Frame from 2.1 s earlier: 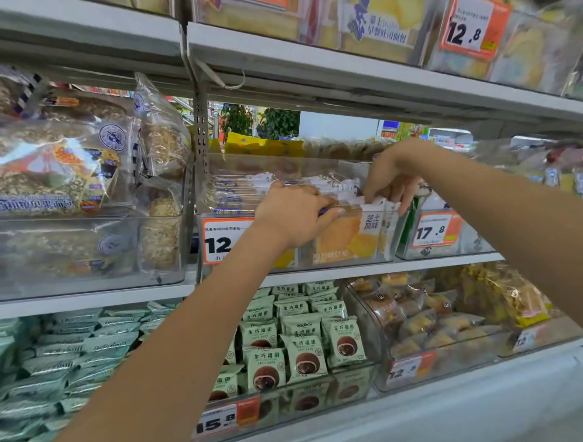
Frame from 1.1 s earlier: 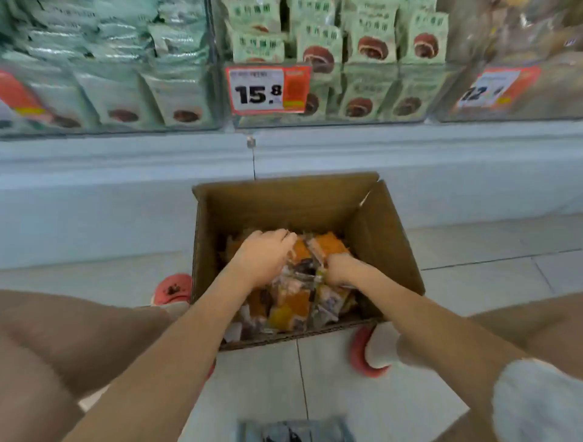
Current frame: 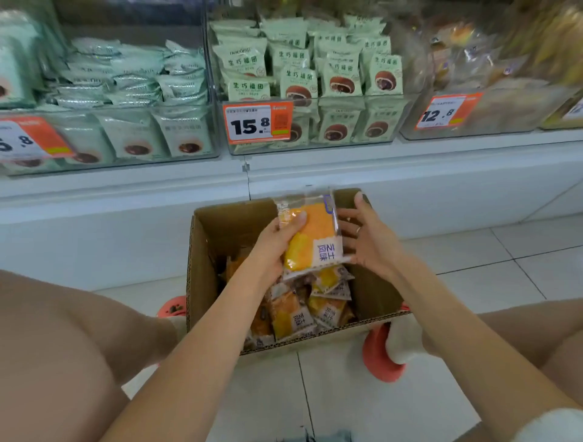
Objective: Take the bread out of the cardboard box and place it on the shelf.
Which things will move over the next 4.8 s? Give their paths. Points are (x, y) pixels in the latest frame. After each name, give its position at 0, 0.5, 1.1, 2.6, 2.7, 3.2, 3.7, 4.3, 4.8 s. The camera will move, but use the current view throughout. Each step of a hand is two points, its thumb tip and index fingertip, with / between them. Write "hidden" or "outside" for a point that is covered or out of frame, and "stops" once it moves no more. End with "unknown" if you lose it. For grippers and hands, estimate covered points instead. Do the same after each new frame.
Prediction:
orange toast bread packet: (310, 235) outside outside outside outside outside outside outside outside
left hand: (308, 217)/(307, 216) outside outside outside outside outside outside outside outside
right hand: (349, 196)/(327, 214) outside outside outside outside outside outside outside outside

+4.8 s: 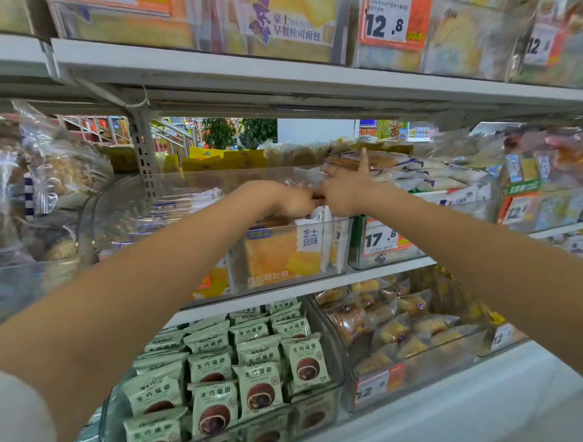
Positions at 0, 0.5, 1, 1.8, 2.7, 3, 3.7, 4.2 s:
orange toast bread packet: (338, 235) (335, 260) hidden hidden hidden hidden hidden hidden
orange toast bread packet: hidden hidden hidden outside (222, 179) (183, 161) (169, 171) (112, 207)
left hand: (318, 204)/(320, 194) (295, 317)/(303, 308) outside outside (144, 221)/(148, 238) (142, 225)/(154, 228) (138, 225)/(155, 230) outside/(183, 418)
right hand: (335, 195)/(315, 193) (333, 350)/(320, 355) outside outside (248, 167)/(251, 155) (197, 156)/(207, 149) (191, 174)/(222, 165) outside

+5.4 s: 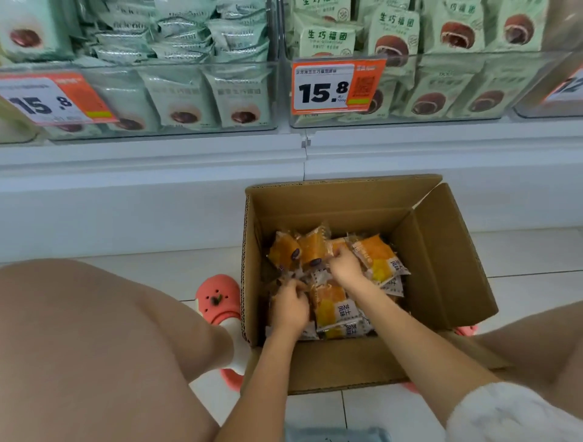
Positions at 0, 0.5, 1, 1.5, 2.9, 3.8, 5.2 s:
orange toast bread packet: hidden (339, 259) (372, 278) (380, 238) hidden outside outside
left hand: (301, 289)/(307, 284) (333, 250)/(326, 245) (321, 233)/(352, 248) (350, 250)/(351, 236) unknown
right hand: (332, 252)/(330, 250) (381, 248)/(377, 252) (428, 245)/(407, 269) (372, 251)/(357, 242) unknown

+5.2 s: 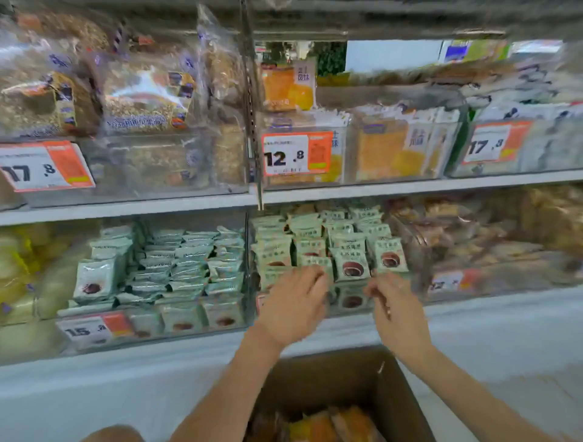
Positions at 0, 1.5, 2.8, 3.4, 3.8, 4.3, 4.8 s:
orange toast bread packet: hidden outside outside (368, 171) (338, 71) (288, 88) (288, 86)
left hand: (321, 293)/(324, 277) outside/(254, 425) (272, 395)/(279, 416) (237, 142)/(253, 168) (299, 109)/(293, 130) (300, 114)/(294, 117) (301, 114)/(293, 121)
right hand: (375, 295)/(363, 293) outside (368, 407)/(355, 429) (404, 161)/(407, 161) (354, 48)/(356, 47) (294, 65)/(309, 59) (317, 56)/(340, 59)

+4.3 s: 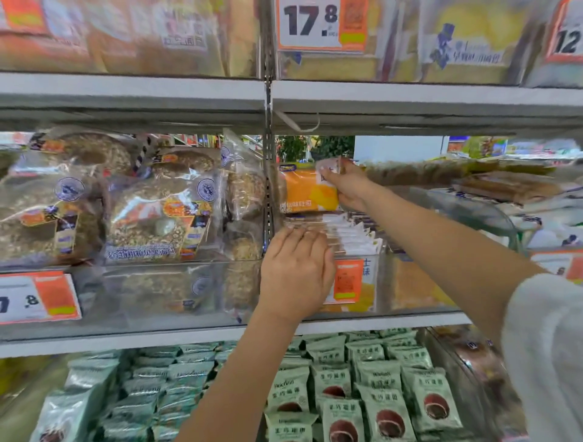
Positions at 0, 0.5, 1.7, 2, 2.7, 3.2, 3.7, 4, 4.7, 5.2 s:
orange toast bread packet: (308, 189) (309, 190) hidden hidden hidden hidden hidden hidden (309, 203) hidden
orange toast bread packet: outside outside outside outside outside outside outside outside (431, 237) (314, 190)
left hand: (327, 241)/(317, 234) (327, 240)/(316, 239) outside outside outside outside outside outside (292, 236)/(283, 236) (319, 240)/(314, 237)
right hand: (315, 171)/(329, 162) (340, 167)/(362, 167) outside outside outside outside outside outside (440, 250)/(439, 235) (323, 192)/(326, 184)

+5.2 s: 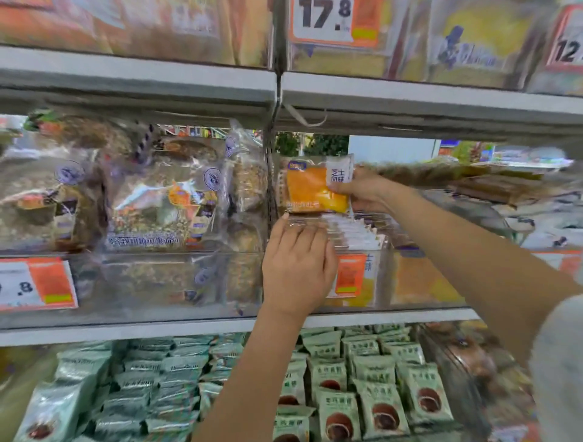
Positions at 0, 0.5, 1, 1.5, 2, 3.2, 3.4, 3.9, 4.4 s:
left hand: (323, 234)/(317, 231) (326, 233)/(319, 233) (324, 234)/(318, 232) (328, 234)/(318, 225) outside outside outside outside outside
right hand: (324, 189)/(327, 180) (322, 183)/(335, 168) (317, 191)/(333, 174) (365, 174)/(382, 171) outside outside outside outside outside

